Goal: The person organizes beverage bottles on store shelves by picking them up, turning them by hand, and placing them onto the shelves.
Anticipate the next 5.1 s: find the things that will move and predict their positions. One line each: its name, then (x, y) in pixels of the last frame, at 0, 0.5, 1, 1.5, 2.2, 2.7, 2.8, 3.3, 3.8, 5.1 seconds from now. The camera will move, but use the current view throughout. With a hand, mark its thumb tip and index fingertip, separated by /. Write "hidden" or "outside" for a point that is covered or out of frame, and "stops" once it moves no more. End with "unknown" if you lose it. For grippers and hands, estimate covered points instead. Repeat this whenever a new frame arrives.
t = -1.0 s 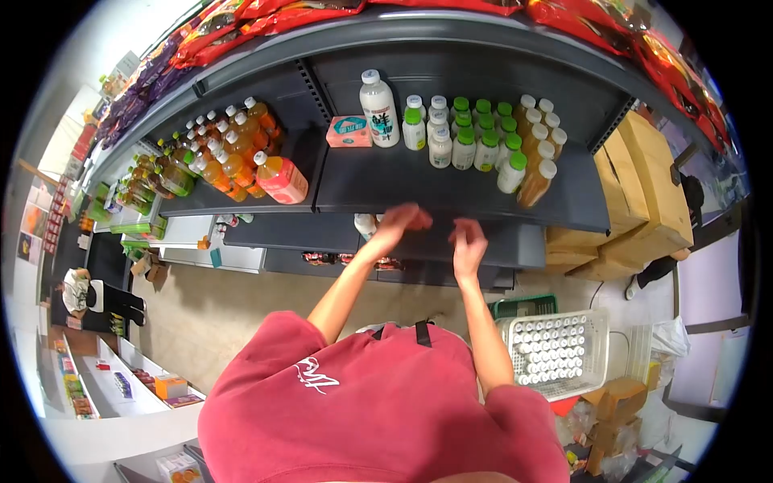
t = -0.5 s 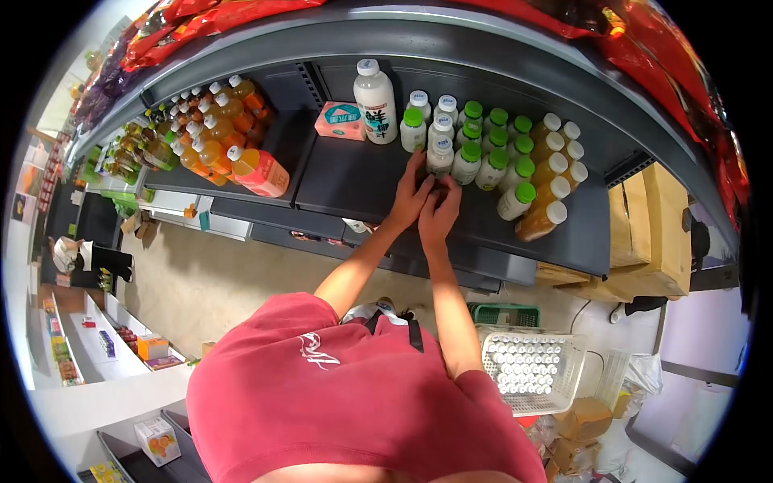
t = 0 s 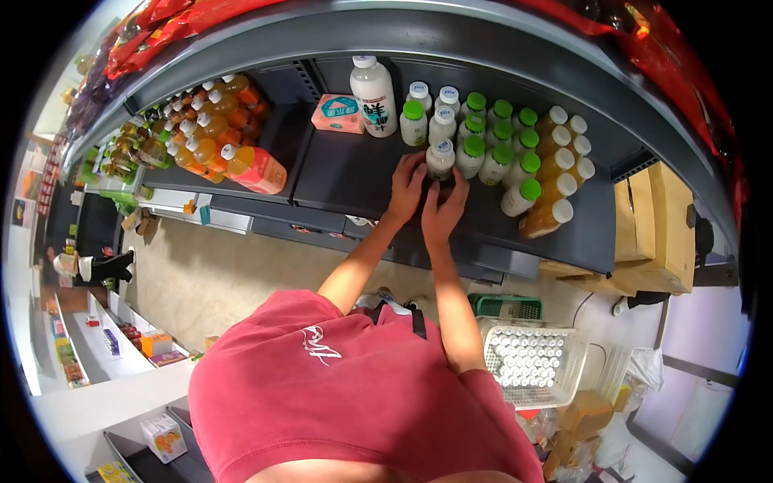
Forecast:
small white bottle with white cap: (441, 159) (436, 171) (436, 185) (436, 183) (439, 182) (441, 178) (439, 183) (444, 293) outside outside
left hand: (424, 166)/(424, 152) (417, 164)/(427, 166) (422, 168)/(436, 167) (427, 172)/(443, 165) (429, 174)/(445, 167) (428, 176)/(441, 162) (430, 182)/(442, 172) (435, 295)/(464, 284) outside outside
right hand: (439, 183)/(457, 167) (449, 186)/(454, 177) (447, 187)/(447, 175) (444, 188)/(447, 176) (442, 189)/(448, 174) (436, 184)/(444, 177) (436, 189)/(442, 184) (444, 304)/(458, 286) outside outside

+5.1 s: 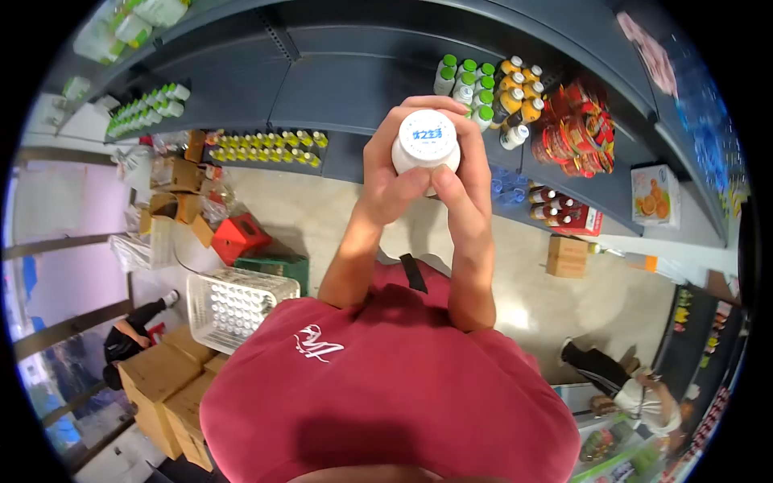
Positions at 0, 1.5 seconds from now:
small white bottle with white cap: (426, 147) (429, 121)
left hand: (429, 160)/(446, 118) (430, 124)/(428, 116)
right hand: (439, 170)/(435, 118) (423, 116)/(439, 108)

